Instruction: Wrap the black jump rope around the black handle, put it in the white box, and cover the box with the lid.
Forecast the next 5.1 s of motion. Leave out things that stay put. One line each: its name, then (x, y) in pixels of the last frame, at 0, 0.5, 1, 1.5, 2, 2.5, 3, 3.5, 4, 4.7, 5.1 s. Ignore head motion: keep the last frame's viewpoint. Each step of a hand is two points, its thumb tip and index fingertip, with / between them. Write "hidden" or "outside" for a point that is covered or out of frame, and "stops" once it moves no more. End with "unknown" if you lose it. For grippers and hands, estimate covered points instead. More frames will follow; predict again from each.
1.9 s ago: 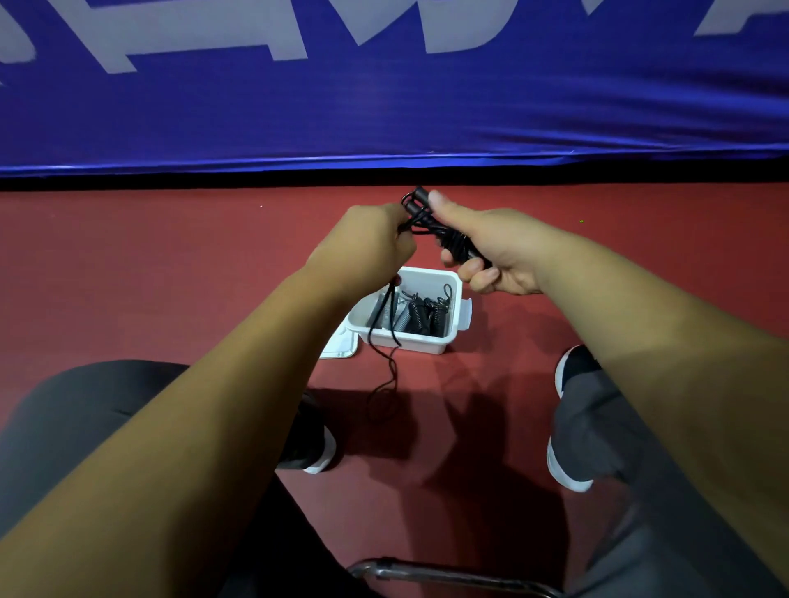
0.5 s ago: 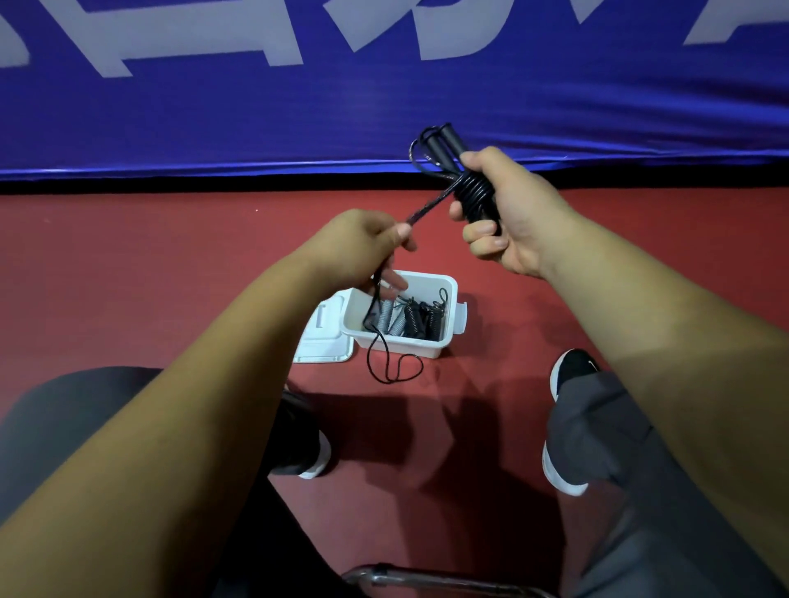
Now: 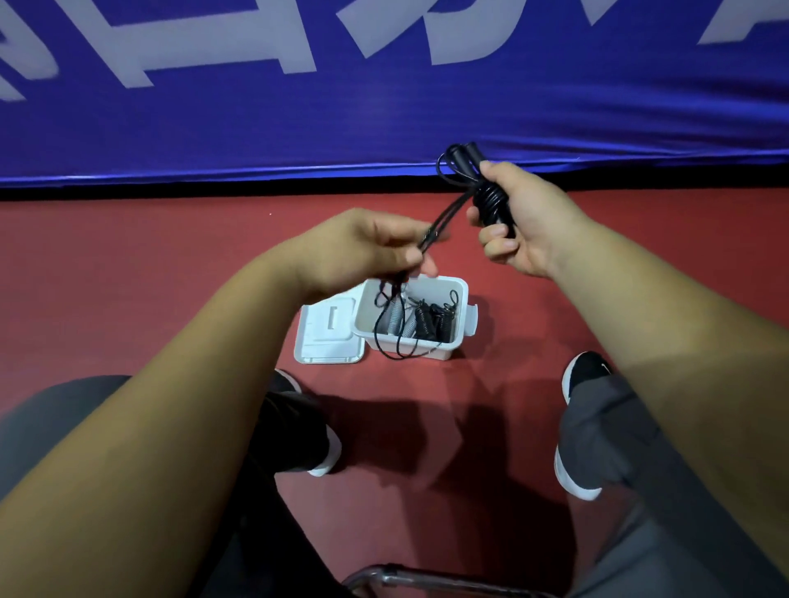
black jump rope with black handles: (488, 199) (483, 198) (506, 189) (484, 195) (457, 236) (447, 292) (464, 258) (465, 234) (468, 218) (451, 228) (456, 279)
left hand: (415, 257)/(440, 240) (381, 218)/(389, 236) (427, 240)/(430, 268) (398, 261)/(400, 280) (378, 233)/(398, 242) (413, 218)/(420, 216) (403, 246)/(420, 241) (410, 222)/(415, 237) (418, 253)/(420, 256) (412, 263)/(419, 262) (411, 256)/(419, 253)
right hand: (479, 171)/(479, 193) (476, 166)/(470, 195) (499, 159)/(496, 180) (464, 168)/(471, 184) (440, 213)/(444, 251) (422, 288)/(428, 298) (439, 249)/(447, 263) (452, 197)/(450, 237) (451, 184)/(452, 215) (432, 200)/(434, 225) (424, 264)/(425, 305)

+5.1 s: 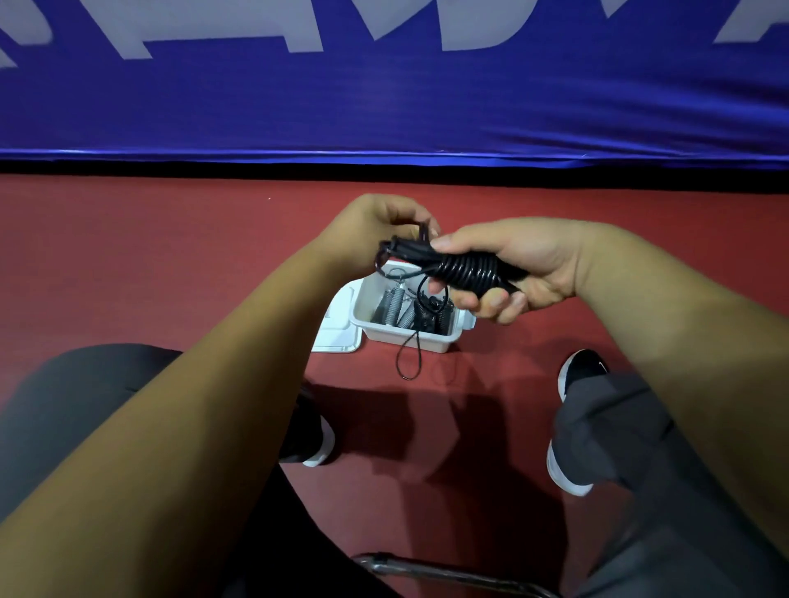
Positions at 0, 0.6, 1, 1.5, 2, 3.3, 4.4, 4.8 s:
black jump rope with black handles: (464, 269) (483, 256) (478, 240) (482, 227) (471, 239) (472, 286) (476, 245) (482, 234)
left hand: (417, 244)/(426, 241) (422, 258)/(435, 244) (438, 222)/(441, 224) (429, 225)/(437, 241) (420, 250)/(423, 262) (422, 242)/(441, 243) (449, 239)/(436, 244) (429, 262)/(434, 259)
right hand: (434, 251)/(431, 294) (461, 244)/(467, 251) (450, 232)/(448, 234) (457, 206)/(461, 220) (443, 202)/(441, 241) (431, 271)/(437, 275) (466, 192)/(456, 231) (461, 193)/(460, 232)

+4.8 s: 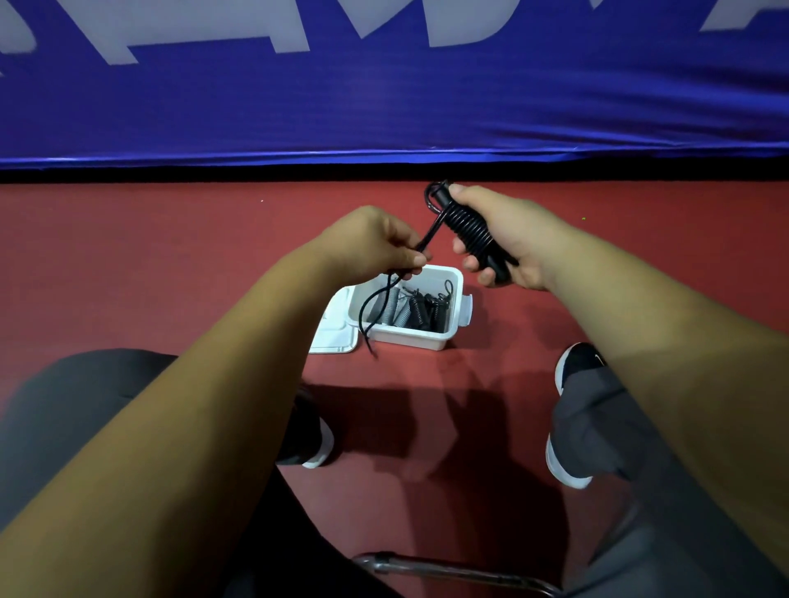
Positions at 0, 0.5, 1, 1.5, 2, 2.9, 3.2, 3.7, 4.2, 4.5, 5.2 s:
black jump rope with black handles: (471, 231) (456, 261) (458, 303) (465, 274) (464, 253) (455, 260) (451, 304) (454, 294) (457, 267) (461, 256) (452, 268)
left hand: (419, 261)/(424, 257) (405, 267)/(394, 267) (414, 249)/(424, 239) (408, 263)/(414, 249) (422, 223)/(427, 241) (406, 265)/(406, 270) (418, 252)/(429, 237) (411, 237)/(437, 221) (409, 233)/(409, 243) (419, 235)/(423, 246) (405, 275)/(402, 280)
right hand: (449, 190)/(449, 230) (418, 230)/(425, 272) (414, 291)/(430, 306) (436, 247)/(437, 258) (448, 205)/(439, 238) (412, 223)/(414, 268) (400, 279)/(398, 327) (411, 260)/(418, 281) (430, 252)/(431, 251) (437, 197)/(433, 252) (413, 223)/(416, 276)

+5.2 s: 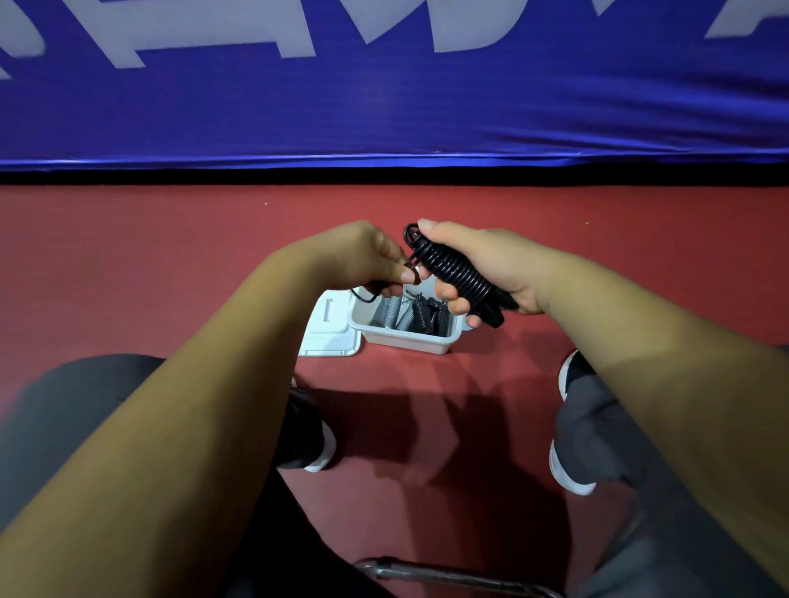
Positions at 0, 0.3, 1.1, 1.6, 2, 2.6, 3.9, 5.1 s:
black jump rope with black handles: (457, 273) (460, 304) (463, 299) (454, 274) (439, 267) (450, 267) (453, 276) (447, 281)
left hand: (411, 279)/(407, 285) (403, 276)/(417, 285) (417, 248)/(442, 245) (413, 222)/(427, 221) (400, 235)/(402, 237) (416, 231)/(420, 226) (403, 252)/(418, 249) (417, 248)/(419, 246)
right hand: (419, 228)/(422, 281) (411, 267)/(421, 329) (419, 257)/(428, 279) (439, 214)/(426, 249) (426, 229)/(425, 238) (439, 225)/(434, 228) (435, 238)/(426, 256) (429, 241)/(424, 257)

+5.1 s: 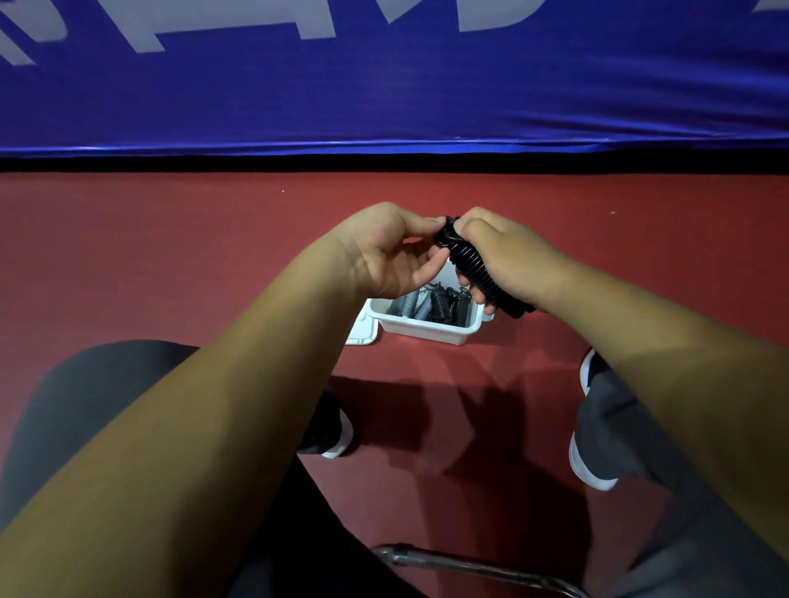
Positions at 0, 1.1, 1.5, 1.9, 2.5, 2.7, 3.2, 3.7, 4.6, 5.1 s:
black jump rope with black handles: (476, 269) (476, 277) (480, 268) (471, 241) (460, 253) (443, 260) (437, 270) (434, 292) stops
white plastic box lid: (362, 328) (362, 328) (362, 328) (362, 328) (362, 328) (362, 328) (362, 328) (362, 328) (362, 328) (334, 260)
left hand: (445, 234)/(448, 231) (453, 216)/(434, 233) (436, 228)/(451, 224) (418, 223)/(430, 233) (418, 239)/(409, 256) (391, 247)/(392, 256) (365, 253)/(372, 257) (370, 276)/(376, 283) (347, 328)/(356, 329) (347, 362)/(354, 351)
right hand: (459, 227)/(452, 244) (459, 224)/(455, 251) (465, 214)/(451, 250) (454, 244)/(458, 234) (452, 268)/(461, 260) (429, 277)/(436, 267) (415, 264)/(431, 258) (426, 269)/(433, 277) (399, 303)/(391, 306) (398, 311)/(390, 314)

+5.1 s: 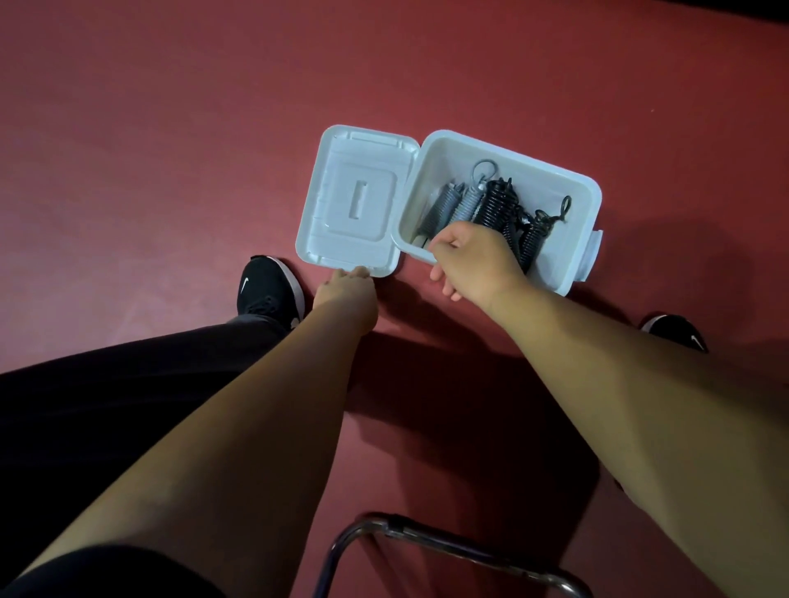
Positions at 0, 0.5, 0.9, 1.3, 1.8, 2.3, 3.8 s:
white plastic box lid: (357, 200) (350, 278) (409, 359) (521, 332) (530, 243) (497, 212) (490, 220)
left hand: (353, 305)/(363, 284) (375, 341)/(379, 327) (399, 314)/(382, 275) (449, 259)/(454, 190) (435, 192)/(447, 126) (412, 173)/(422, 152) (409, 198)/(399, 188)
right hand: (445, 253)/(430, 254) (491, 266)/(477, 272) (580, 296)/(567, 303) (698, 345)/(682, 345) (684, 291)/(669, 277) (604, 227)/(599, 211) (589, 239)/(584, 246)

